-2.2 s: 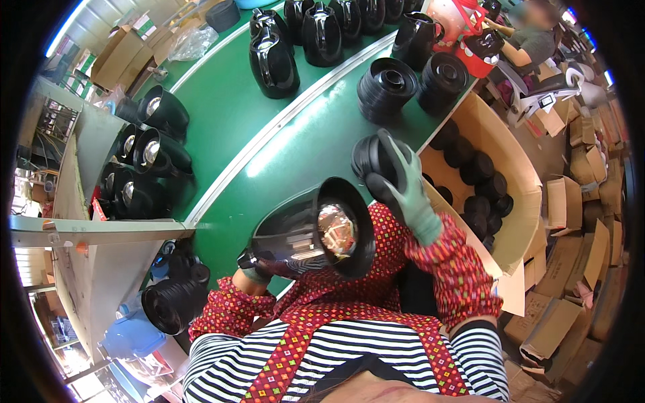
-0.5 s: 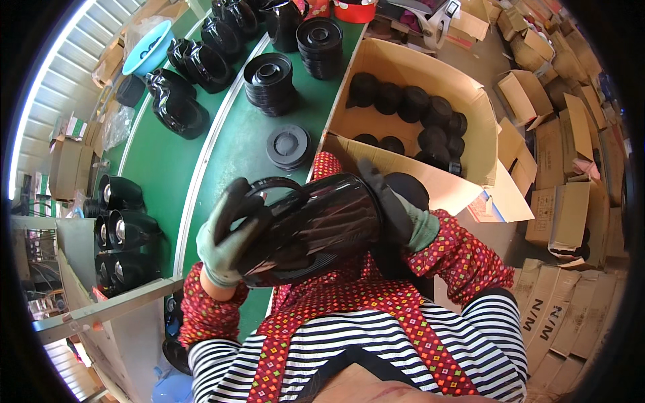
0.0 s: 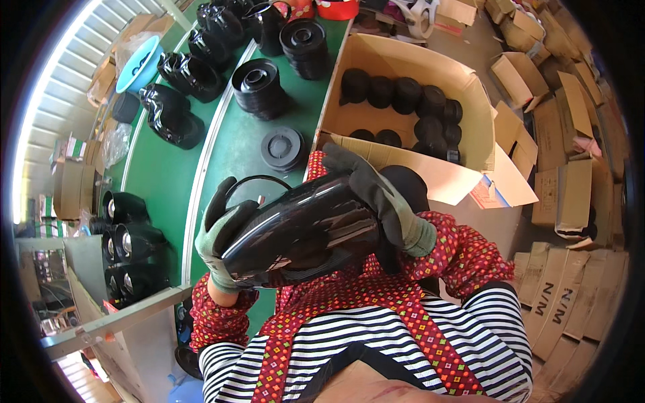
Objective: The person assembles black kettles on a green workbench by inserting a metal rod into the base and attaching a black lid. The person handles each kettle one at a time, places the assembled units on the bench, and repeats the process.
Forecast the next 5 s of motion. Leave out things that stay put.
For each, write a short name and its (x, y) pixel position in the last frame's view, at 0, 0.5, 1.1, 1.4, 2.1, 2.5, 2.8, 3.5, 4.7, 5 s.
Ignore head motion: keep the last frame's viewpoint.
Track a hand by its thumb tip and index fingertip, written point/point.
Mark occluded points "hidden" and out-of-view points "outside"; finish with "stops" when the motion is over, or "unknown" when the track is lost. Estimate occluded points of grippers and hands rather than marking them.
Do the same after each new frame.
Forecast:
black kettle: (302, 232) (304, 233) (323, 240) (318, 236) (322, 223) (317, 260) (329, 228) (365, 251) (332, 212) (329, 203)
round black base lid: (375, 207) (359, 217) (387, 218) (390, 221) (399, 210) (373, 268) (403, 214) (354, 209) (329, 202) (331, 195)
metal T-handle socket wrench: (249, 219) (249, 219) (249, 219) (249, 219) (249, 219) (249, 219) (250, 224) (252, 231) (342, 192) (339, 196)
left hand: (266, 228)/(248, 203) (297, 241)/(284, 210) (289, 238)/(276, 211) (301, 252)/(290, 197) (289, 231)/(273, 190) (322, 249)/(339, 228) (276, 212)/(304, 190) (249, 249)/(228, 222) (414, 205)/(409, 178) (398, 256)/(399, 231)
right hand: (359, 173)/(332, 148) (352, 260)/(344, 168) (374, 181)/(336, 192) (413, 235)/(366, 172) (401, 170)/(354, 167) (385, 323)/(348, 275) (407, 218)/(391, 168) (335, 198)/(330, 194) (334, 193)/(318, 181) (332, 201)/(320, 184)

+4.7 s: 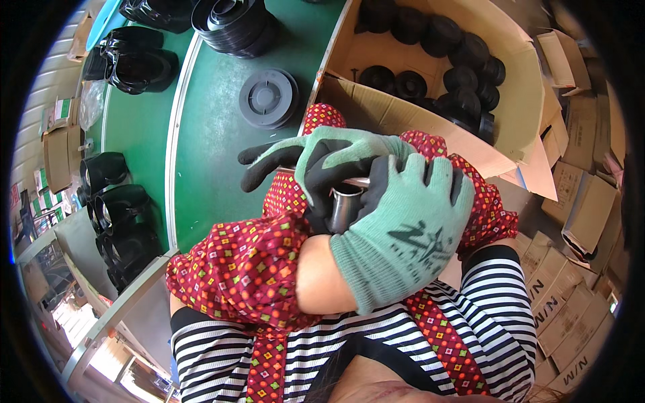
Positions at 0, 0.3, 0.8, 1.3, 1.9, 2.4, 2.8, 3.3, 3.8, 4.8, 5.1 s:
black kettle: (328, 224) (323, 214) (342, 234) (357, 251) (357, 256) (357, 260) (357, 258) (357, 255) (358, 251) (358, 265) (355, 262)
round black base lid: (324, 207) (328, 203) (342, 217) (355, 230) (356, 217) (349, 223) (351, 225) (352, 228) (354, 231) (347, 232) (348, 221)
metal T-handle socket wrench: (345, 196) (341, 200) (346, 187) (351, 174) (351, 184) (316, 212) (324, 210) (333, 208) (341, 205) (352, 184) (342, 148)
left hand: (441, 225)/(444, 184) (401, 320)/(412, 281) (402, 244)/(369, 154) (320, 211)/(351, 137) (333, 167)/(337, 148) (292, 174)/(314, 143) (361, 272)/(385, 223) (390, 297)/(408, 263) (267, 339)/(302, 305) (330, 200)/(349, 163) (301, 156)/(306, 130)
right hand: (333, 193)/(311, 172) (330, 200)/(314, 176) (355, 215)/(330, 168) (352, 215)/(370, 163) (360, 192)/(381, 146) (342, 161)/(340, 132) (333, 171)/(306, 150) (346, 194)/(324, 173) (358, 204)/(349, 162) (353, 210)/(375, 165) (376, 212)/(368, 139)

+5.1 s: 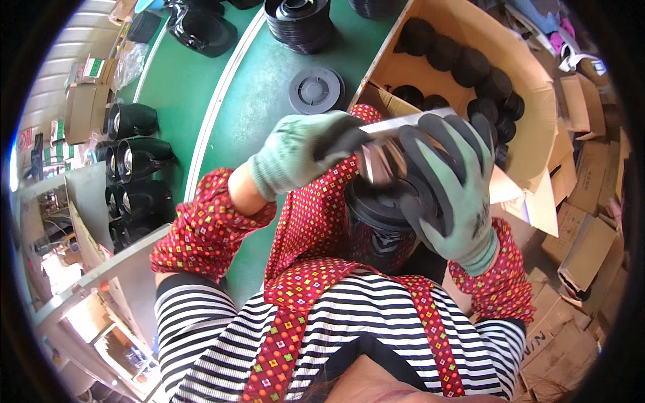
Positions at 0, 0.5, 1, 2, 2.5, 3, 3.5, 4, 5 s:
black kettle: (383, 237) (397, 185) (309, 104) (172, 43) stops
black kettle: (131, 121) (131, 121) (131, 121) (119, 119) (148, 91) (257, 150) (302, 213) (261, 190) (312, 216)
round black base lid: (315, 91) (315, 91) (315, 91) (315, 91) (315, 91) (315, 91) (315, 91) (325, 95) (396, 239)
metal T-handle socket wrench: (385, 141) (267, 178) (251, 190) stops
left hand: (347, 143)/(355, 123) (270, 193)/(248, 170) (260, 198)/(261, 179) (146, 84)/(118, 105) (150, 96)/(136, 95) (252, 209)/(243, 189) (270, 198)/(305, 169) (260, 193)/(276, 171) (314, 210)/(327, 182)
right hand: (405, 199)/(413, 133) (442, 142)/(434, 129) (288, 124)/(277, 98) (307, 142)/(301, 126) (281, 137)/(285, 109) (281, 138)/(284, 117) (352, 202)/(320, 180) (317, 115)/(301, 75) (373, 289)/(389, 211)

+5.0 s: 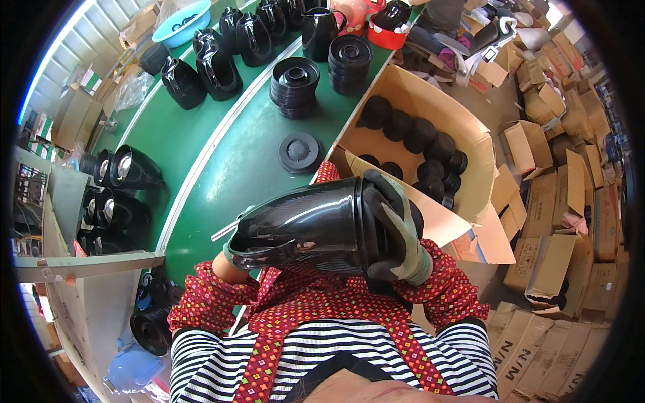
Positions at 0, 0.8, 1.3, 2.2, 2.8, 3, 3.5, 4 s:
black kettle: (302, 228) (341, 232) (340, 232) (368, 243) (355, 251) (361, 217) hidden hidden
round black base lid: (373, 227) (398, 228) (394, 228) (363, 227) (349, 227) (354, 216) (351, 213) (347, 211)
metal T-handle socket wrench: (232, 227) (232, 227) (232, 227) (232, 227) (248, 216) (284, 196) (317, 202) (357, 209)
left hand: (297, 235)/(307, 214) (286, 224)/(279, 193) (284, 226)/(287, 196) (344, 287)/(365, 268) (235, 234)/(235, 209) (259, 219)/(268, 187) (388, 242)/(407, 222) (414, 260)/(424, 233)
right hand: (361, 272)/(369, 195) (402, 188)/(353, 184) (399, 222)/(368, 186) (389, 200)/(381, 181) (365, 233)/(364, 224) (363, 213)/(352, 192) (350, 184)/(337, 180) (339, 211)/(331, 196)

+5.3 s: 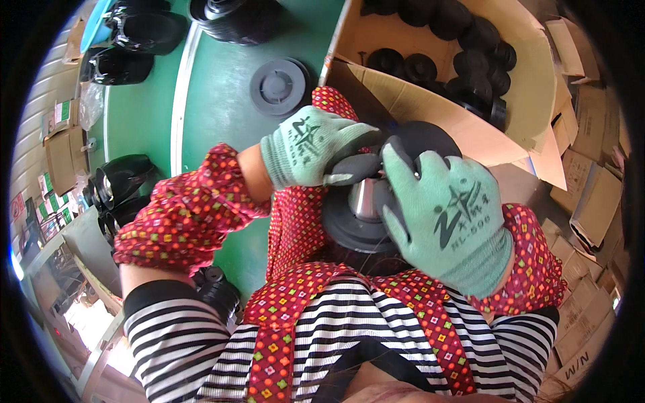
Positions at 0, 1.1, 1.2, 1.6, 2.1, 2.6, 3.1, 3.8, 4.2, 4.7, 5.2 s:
black kettle: (371, 257) (258, 138) (194, 123) (146, 84) (143, 77) stops
black kettle: (125, 180) (125, 180) (125, 180) (125, 180) (123, 173) (188, 212) (248, 227) (254, 203) (265, 226) (290, 224) (306, 252)
round black base lid: (280, 87) (280, 87) (280, 87) (280, 87) (280, 87) (280, 87) (280, 87) (270, 114) (312, 211) (394, 176) (414, 218)
metal T-handle socket wrench: (369, 189) (245, 172) (239, 171) stops
left hand: (361, 176)/(376, 137) (257, 229)/(247, 194) (196, 183)/(204, 158) (139, 87)/(147, 94) (133, 166)/(118, 174) (223, 249)/(199, 242) (244, 231)/(233, 178) (248, 219)/(245, 184) (275, 216)/(280, 182) (247, 219)/(214, 199) (275, 259)/(232, 217)
right hand: (397, 207)/(393, 147) (322, 69)/(293, 73) (311, 90)/(305, 71) (306, 137)/(299, 107) (288, 138)/(281, 111) (195, 199)/(196, 152) (274, 210)/(259, 194) (269, 146)/(251, 76) (318, 278)/(290, 154) (387, 170)/(347, 137) (406, 202)/(355, 161)

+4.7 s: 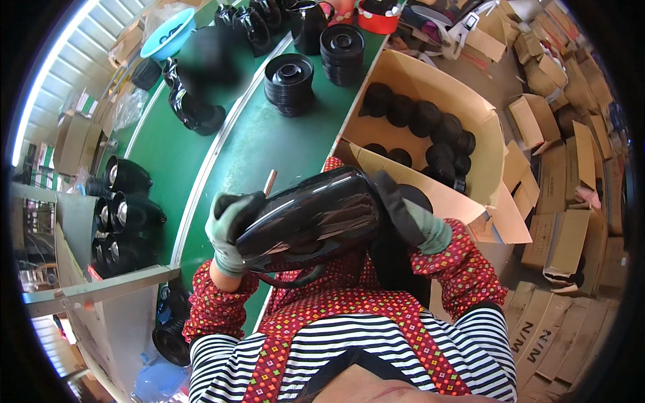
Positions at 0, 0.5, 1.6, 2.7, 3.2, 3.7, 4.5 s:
black kettle: (310, 222) (325, 243) (351, 275) (370, 264) (361, 234) (365, 238) (371, 246)
round black base lid: (381, 201) (401, 234) (431, 291) (367, 223) (359, 208) (347, 205) (369, 231)
metal T-handle socket wrench: (269, 185) (269, 185) (269, 185) (260, 206) (321, 183) (367, 182) (366, 183)
left hand: (272, 223)/(253, 198) (292, 251)/(268, 209) (311, 246)/(322, 224) (264, 233)/(242, 196) (305, 219)/(315, 168) (420, 241)/(429, 215) (358, 209)/(357, 161)
right hand: (378, 187)/(351, 178) (391, 204)/(355, 193) (412, 284)/(411, 230) (382, 216)/(380, 213) (335, 185)/(320, 154) (360, 194)/(350, 178) (366, 223)/(364, 187)

